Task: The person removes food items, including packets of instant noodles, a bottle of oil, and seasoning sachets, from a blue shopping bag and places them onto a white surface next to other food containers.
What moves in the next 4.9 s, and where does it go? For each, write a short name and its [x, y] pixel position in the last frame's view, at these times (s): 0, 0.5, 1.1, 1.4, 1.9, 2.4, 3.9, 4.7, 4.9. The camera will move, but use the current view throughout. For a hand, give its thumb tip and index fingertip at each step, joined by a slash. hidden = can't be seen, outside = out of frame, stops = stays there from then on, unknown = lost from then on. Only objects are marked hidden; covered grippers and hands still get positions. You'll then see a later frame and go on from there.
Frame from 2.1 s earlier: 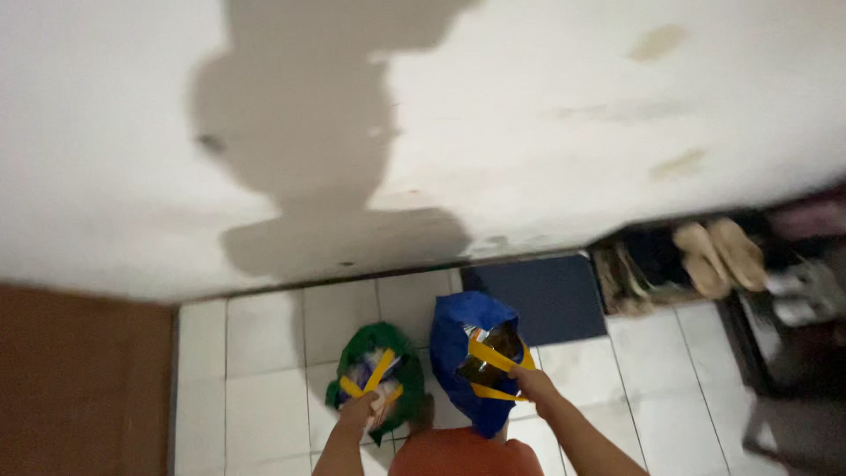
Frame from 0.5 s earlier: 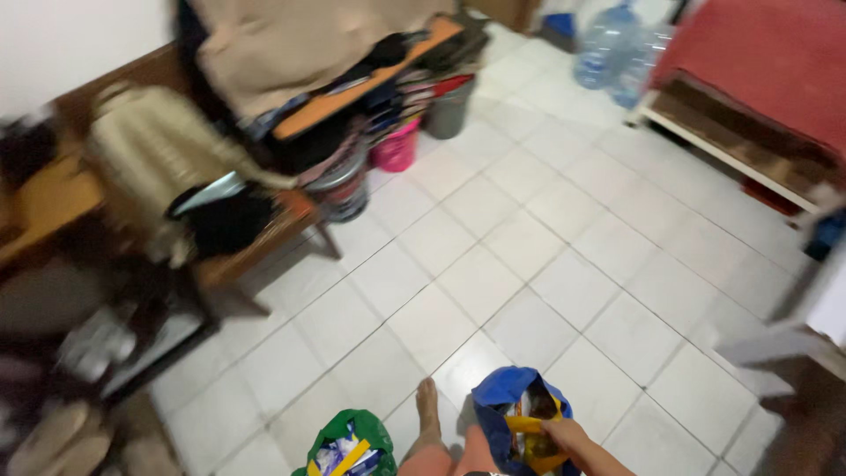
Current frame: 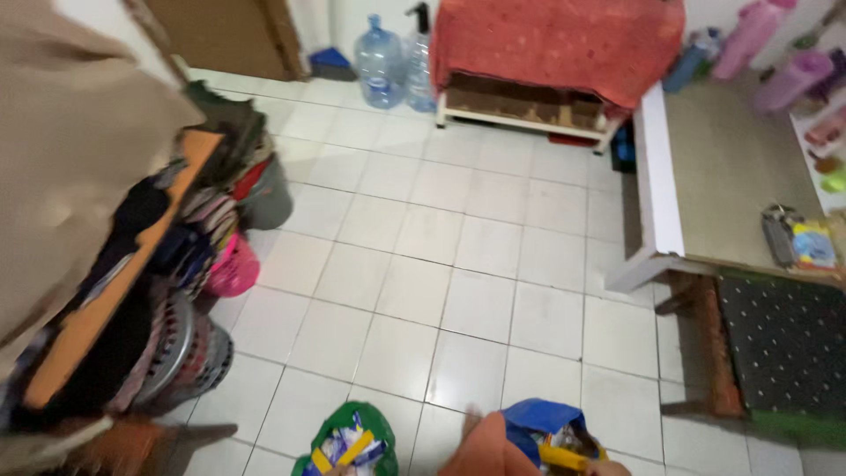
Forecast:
blue shopping bag with yellow handles: [549, 436] [613, 387] [586, 256] [552, 221] [519, 198] [525, 194] [701, 73] [735, 74] [735, 69]
green shopping bag with yellow handles: hidden [416, 381] [459, 279] [460, 249] [460, 234] [461, 230] [511, 219] stops
right hand: [564, 444]/[572, 456] [623, 395]/[630, 411] [595, 260]/[597, 273] [562, 230]/[567, 242] [530, 204]/[533, 214] [545, 197]/[542, 209] [830, 104]/[814, 118] [821, 159]/[817, 168] [764, 137]/[784, 126]

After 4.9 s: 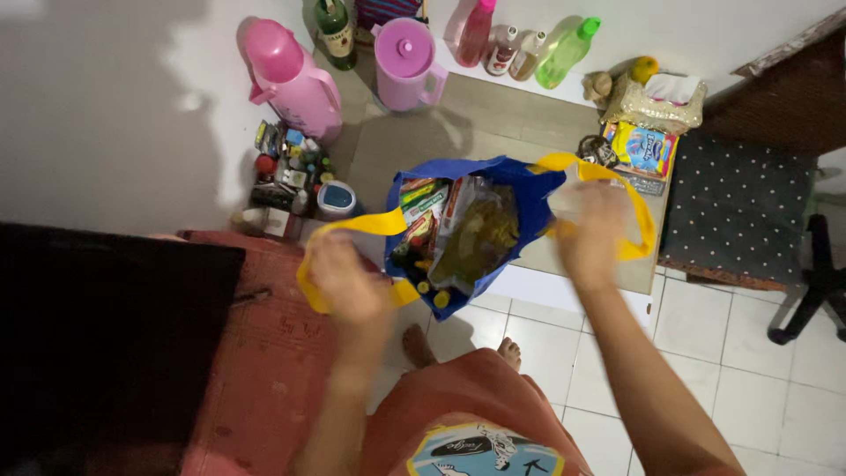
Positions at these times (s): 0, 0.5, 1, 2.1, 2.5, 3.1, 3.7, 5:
blue shopping bag with yellow handles: [465, 233] [468, 242] [466, 252] [465, 242] [462, 232] [477, 230] [479, 244] [454, 239]
cooking oil pouch: [476, 238] [477, 245] [478, 249] [516, 236] [618, 160] [551, 112] [535, 121] [545, 109]
left hand: [374, 277]/[361, 252] [449, 268]/[443, 258] [435, 266]/[433, 270] [513, 204]/[514, 213] [531, 216]/[533, 219] [569, 247]/[560, 241] [565, 255]/[558, 251] [457, 246]/[434, 233]
right hand: [560, 225]/[566, 203] [487, 299]/[490, 294] [473, 303]/[477, 303] [555, 248]/[558, 243] [691, 139]/[687, 126] [574, 93]/[570, 92] [561, 102]/[559, 93] [463, 234]/[477, 213]

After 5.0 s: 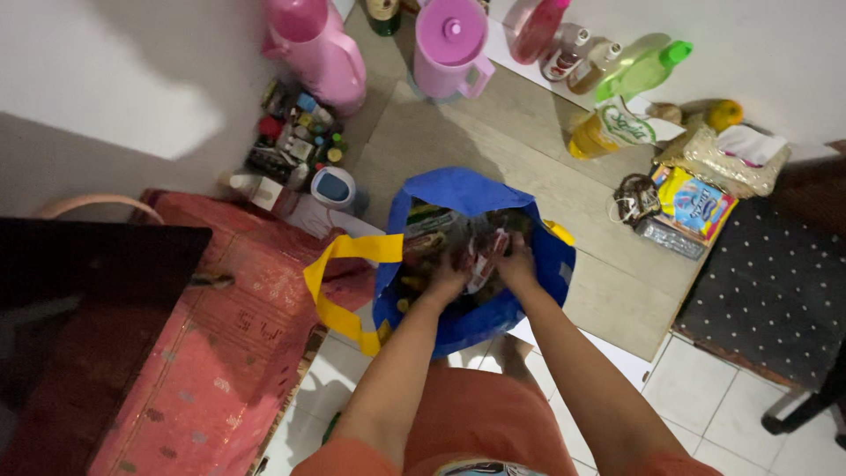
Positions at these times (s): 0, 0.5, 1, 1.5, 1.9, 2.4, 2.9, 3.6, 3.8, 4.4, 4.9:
white and red instant noodle packets: [486, 259] [490, 250] [500, 245] [548, 254] [642, 194] [603, 207] [597, 213] [612, 192] stops
orange and green instant noodle packets: hidden hidden hidden hidden hidden hidden hidden [455, 245] [442, 234] [476, 235] [581, 352]
left hand: [474, 263]/[454, 240] [467, 239]/[472, 241] [480, 249]/[466, 228] [535, 272]/[506, 234] [454, 259]/[430, 244] [460, 267]/[441, 243] [459, 254]/[440, 217] [464, 256]/[438, 211] [454, 244]/[444, 216] [470, 256]/[469, 211] [537, 380]/[577, 374]
right hand: [484, 252]/[505, 232] [473, 260]/[493, 244] [509, 252]/[517, 224] [563, 260]/[565, 219] [656, 195]/[655, 179] [610, 205]/[612, 197] [611, 214]/[614, 212] [635, 234]/[631, 221] [635, 255]/[630, 243] [606, 286]/[596, 274] [617, 310]/[546, 308]

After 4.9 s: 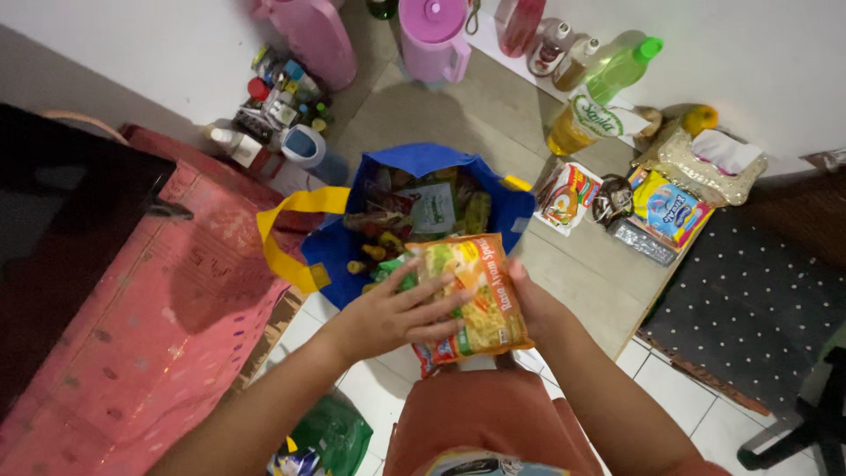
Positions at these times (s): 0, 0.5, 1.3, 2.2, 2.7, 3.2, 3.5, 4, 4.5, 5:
orange and green instant noodle packets: [469, 297] [566, 299] [551, 174] [533, 142] stops
yellow instant noodle packets: hidden hidden hidden hidden [390, 204] [396, 220] [391, 216] [372, 220] [395, 217] [383, 237]
left hand: [428, 327]/[463, 321] [582, 310]/[542, 257] [569, 160]/[547, 147] [540, 256]/[532, 233] [427, 272]/[412, 253] [403, 215]/[389, 205] [394, 216]/[381, 201] [370, 221]/[360, 208] [369, 220]/[376, 204] [365, 239]/[363, 224]
right hand: [513, 260]/[453, 263] [584, 296]/[573, 263] [546, 208]/[558, 199] [529, 186]/[519, 185] [409, 222]/[410, 218] [434, 230]/[426, 216] [448, 239]/[445, 231] [442, 206]/[434, 187] [413, 208]/[419, 204] [456, 212]/[443, 197]

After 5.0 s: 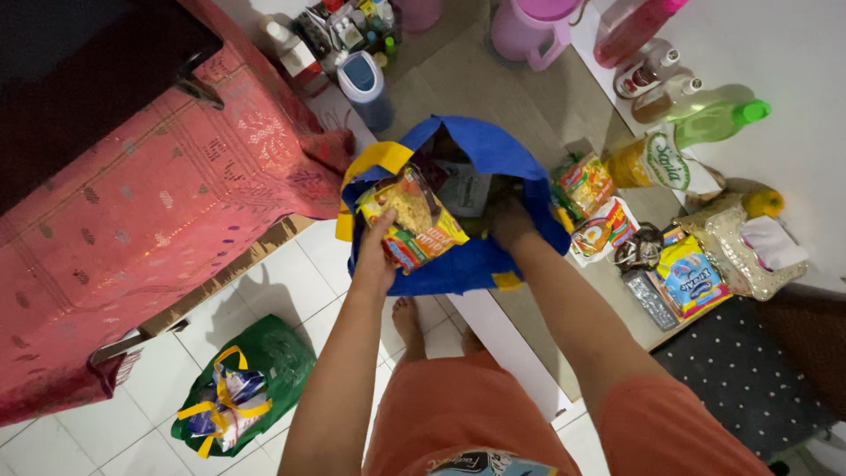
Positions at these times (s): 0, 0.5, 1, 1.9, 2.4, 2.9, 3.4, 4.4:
orange and green instant noodle packets: [583, 185] [583, 185] [583, 185] [596, 213] [562, 217] [595, 201] stops
yellow instant noodle packets: [411, 219] [418, 216] [552, 269] [633, 265] [623, 261] [627, 259] [621, 254] [641, 263]
left hand: [393, 213]/[397, 196] [415, 205]/[407, 188] [537, 236]/[533, 217] [581, 217]/[555, 206] [535, 228]/[521, 211] [587, 281]/[580, 242] [596, 333]/[616, 317] [402, 228]/[409, 216]
right hand: [486, 224]/[480, 203] [502, 208]/[492, 187] [574, 279]/[571, 237] [640, 275]/[635, 270] [630, 270]/[626, 267] [635, 269]/[639, 265] [630, 260]/[643, 262] [622, 276]/[635, 283]

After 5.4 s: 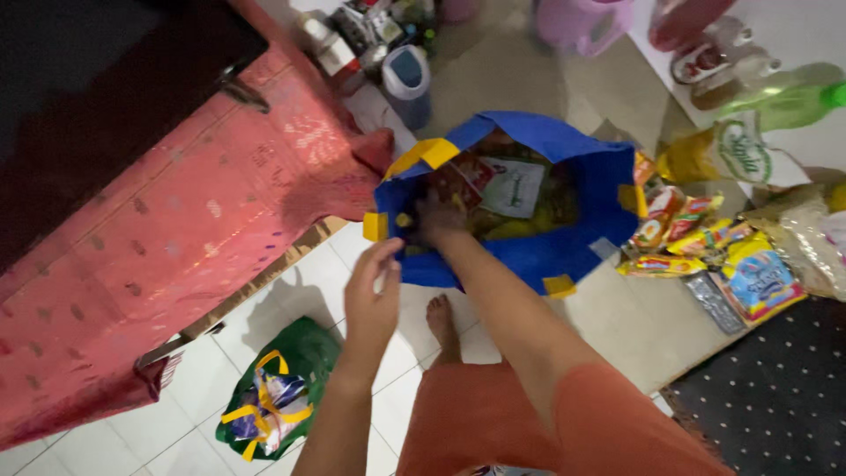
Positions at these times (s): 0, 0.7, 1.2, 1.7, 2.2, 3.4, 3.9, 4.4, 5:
red sauce bottle with yellow cap: hidden [445, 235] [482, 257] [769, 370] [750, 270] [667, 123] [664, 111] [662, 104] [662, 104]
dark soy sauce bottle with yellow cap: hidden hidden hidden [428, 225] [627, 223] [723, 32] [660, 89] [635, 97] [687, 67]
small sauce bottle with orange cap: hidden hidden hidden hidden hidden hidden hidden [682, 129] [738, 102]
left hand: [396, 262]/[397, 242] [424, 252]/[424, 248] [418, 244]/[411, 237] [423, 246]/[413, 236] [586, 222]/[574, 186] [726, 36]/[724, 3] [657, 104]/[655, 81] [632, 112]/[628, 91] [524, 205]/[525, 212]
right hand: [414, 230]/[415, 210] [436, 243]/[441, 222] [472, 289]/[491, 255] [732, 384]/[777, 377] [738, 277]/[764, 268] [656, 128]/[673, 116] [672, 135]/[687, 111] [672, 134]/[696, 112] [611, 190]/[599, 180]

